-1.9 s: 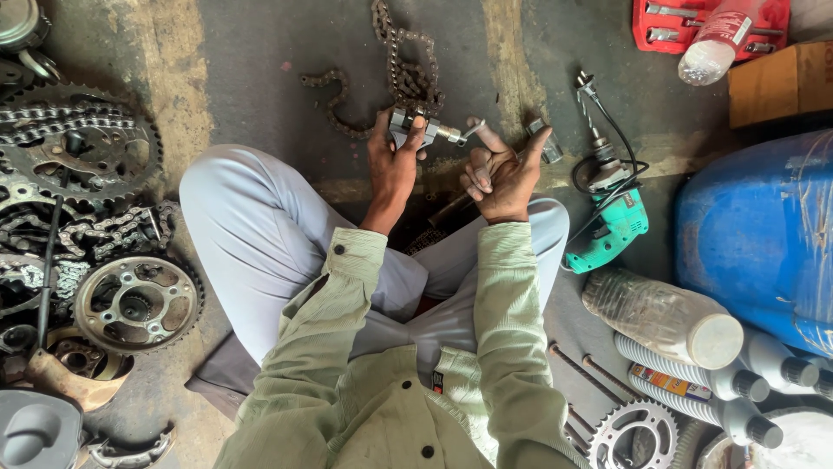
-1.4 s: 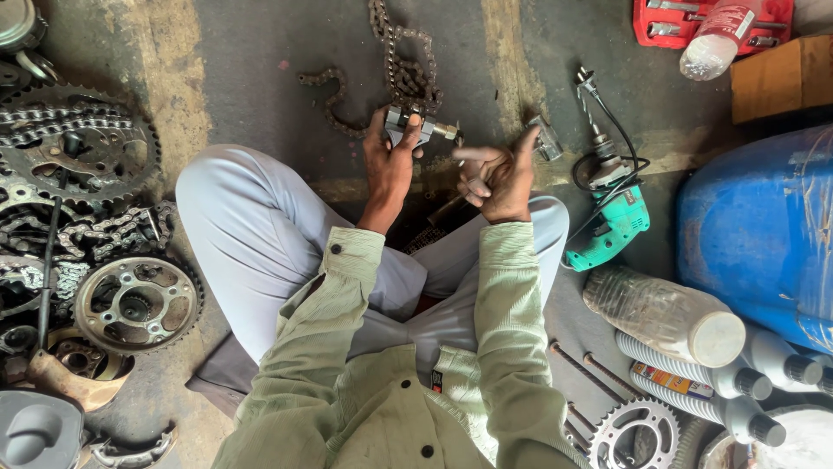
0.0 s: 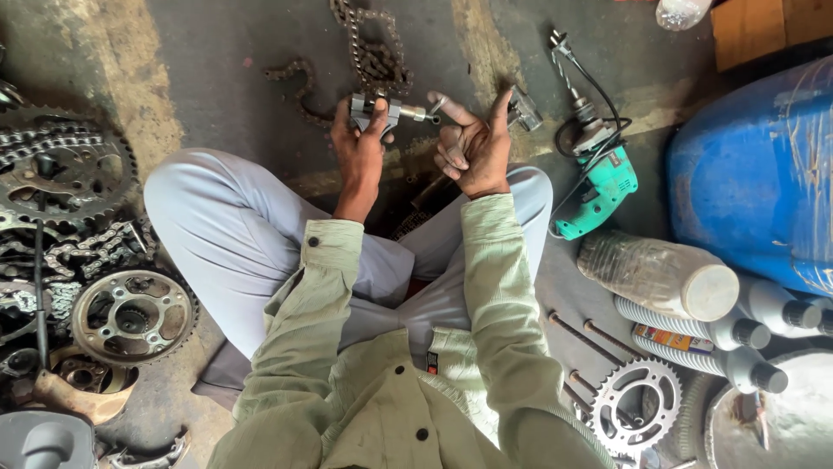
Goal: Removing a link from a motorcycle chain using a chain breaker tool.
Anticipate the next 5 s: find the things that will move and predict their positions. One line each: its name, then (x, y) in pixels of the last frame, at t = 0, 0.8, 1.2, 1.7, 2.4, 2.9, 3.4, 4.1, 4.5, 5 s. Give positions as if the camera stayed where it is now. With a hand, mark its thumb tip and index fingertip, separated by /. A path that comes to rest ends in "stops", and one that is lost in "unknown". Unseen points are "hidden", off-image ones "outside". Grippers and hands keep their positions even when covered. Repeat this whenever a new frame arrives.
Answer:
left hand: (384, 101)/(378, 105) (383, 100)/(378, 104) (384, 100)/(379, 106) (384, 104)/(378, 105) (385, 104)/(377, 100) (384, 105)/(379, 103) (365, 96)/(376, 106) stops
right hand: (514, 94)/(428, 96) (468, 99)/(405, 154) (484, 92)/(416, 124) (511, 97)/(431, 105) (465, 102)/(404, 143) (508, 95)/(426, 97) (512, 102)/(434, 119) (476, 109)/(427, 158) (455, 110)/(405, 167) (499, 91)/(423, 101)

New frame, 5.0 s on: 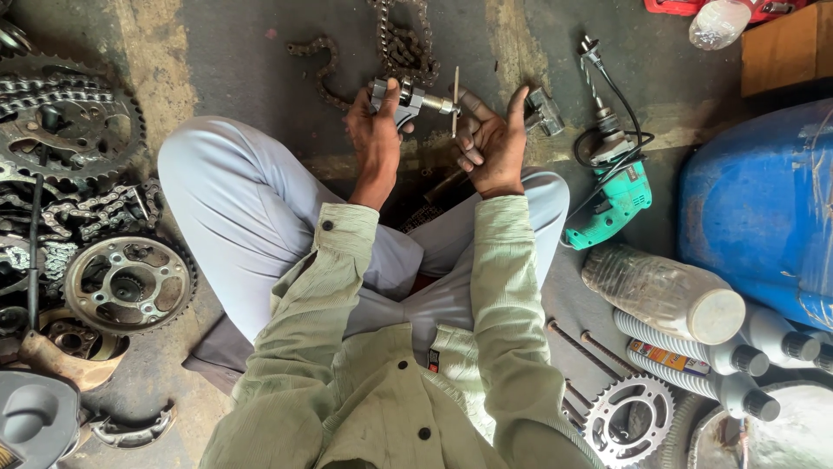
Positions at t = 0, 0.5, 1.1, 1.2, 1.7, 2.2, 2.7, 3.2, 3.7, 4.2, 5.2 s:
grey chain breaker body: (404, 103) (403, 104) (403, 104) (404, 104) (403, 104) (404, 104) (404, 105) (402, 106) (406, 106) (420, 122) (409, 131)
chain breaker T-handle screw: (444, 106) (441, 109) (445, 109) (445, 109) (444, 109) (444, 109) (448, 108) (442, 109) (449, 112) (464, 110) (449, 122)
left hand: (393, 82)/(398, 98) (393, 83)/(400, 99) (393, 82)/(400, 101) (395, 82)/(401, 101) (394, 83)/(399, 101) (394, 83)/(399, 99) (395, 82)/(399, 101) (394, 84)/(398, 101) (397, 84)/(403, 101) (393, 88)/(408, 94) (416, 103)/(405, 99)
right hand: (531, 88)/(449, 90) (538, 101)/(454, 122) (500, 99)/(423, 148) (504, 98)/(424, 135) (549, 100)/(460, 94) (495, 103)/(426, 157) (529, 90)/(447, 96) (522, 98)/(455, 128) (483, 95)/(463, 93) (525, 104)/(470, 80) (420, 132)/(451, 110)

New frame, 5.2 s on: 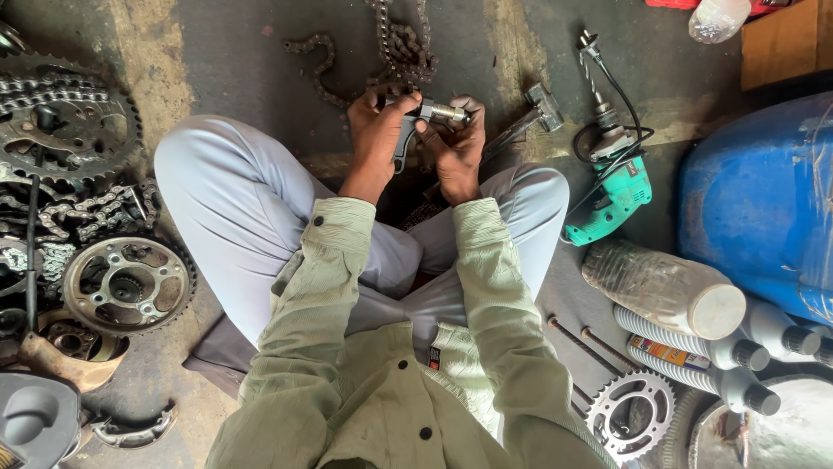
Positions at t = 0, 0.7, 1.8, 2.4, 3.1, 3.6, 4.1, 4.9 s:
grey chain breaker body: (410, 124) (405, 140) (402, 125) (397, 111) (405, 94) (395, 87) (405, 92) (398, 137)
chain breaker T-handle screw: (450, 115) (435, 137) (433, 135) (449, 124) (462, 101) (448, 86) (459, 92) (443, 132)
left hand: (417, 95)/(405, 92) (402, 78)/(398, 66) (409, 118)/(401, 107) (408, 93)/(392, 103) (437, 98)/(416, 87) (424, 87)/(407, 80) (419, 79)/(413, 82) (408, 140)/(390, 131)
right hand: (421, 125)/(452, 103) (407, 148)/(429, 125) (425, 150)/(431, 124) (434, 131)/(441, 116) (533, 96)/(476, 86) (491, 96)/(460, 104) (456, 116)/(474, 76) (456, 134)/(464, 139)

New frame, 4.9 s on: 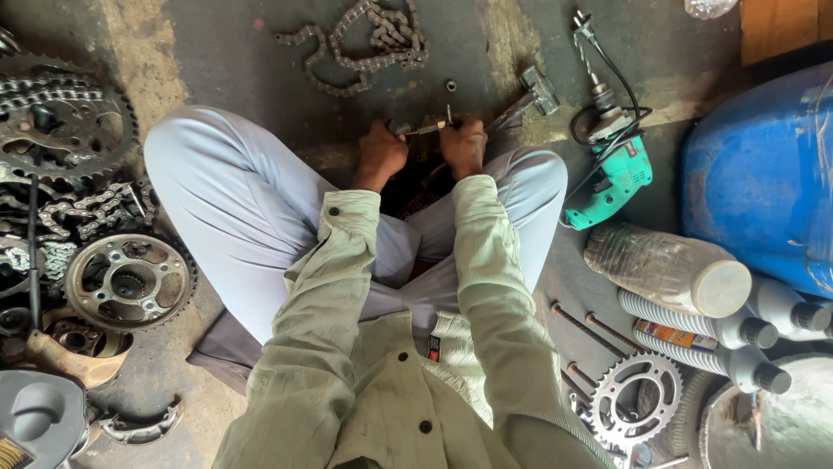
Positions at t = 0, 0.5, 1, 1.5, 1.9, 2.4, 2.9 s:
grey chain breaker body: (391, 133) (380, 149) stops
chain breaker T-handle screw: (436, 126) (441, 121) (431, 127) (415, 123) (412, 125) (407, 117) hidden
left hand: (402, 135)/(383, 127) (379, 43)/(367, 22) (219, 261)/(198, 252) (244, 291)/(238, 283) (281, 304)/(274, 292) (326, 289)/(318, 266) (361, 278)/(341, 221)
right hand: (449, 128)/(458, 132) (456, 99)/(455, 92) (437, 97)/(440, 93) (414, 97)/(419, 99) (412, 105)/(416, 102) (401, 91)/(399, 95) (409, 63)/(407, 64)

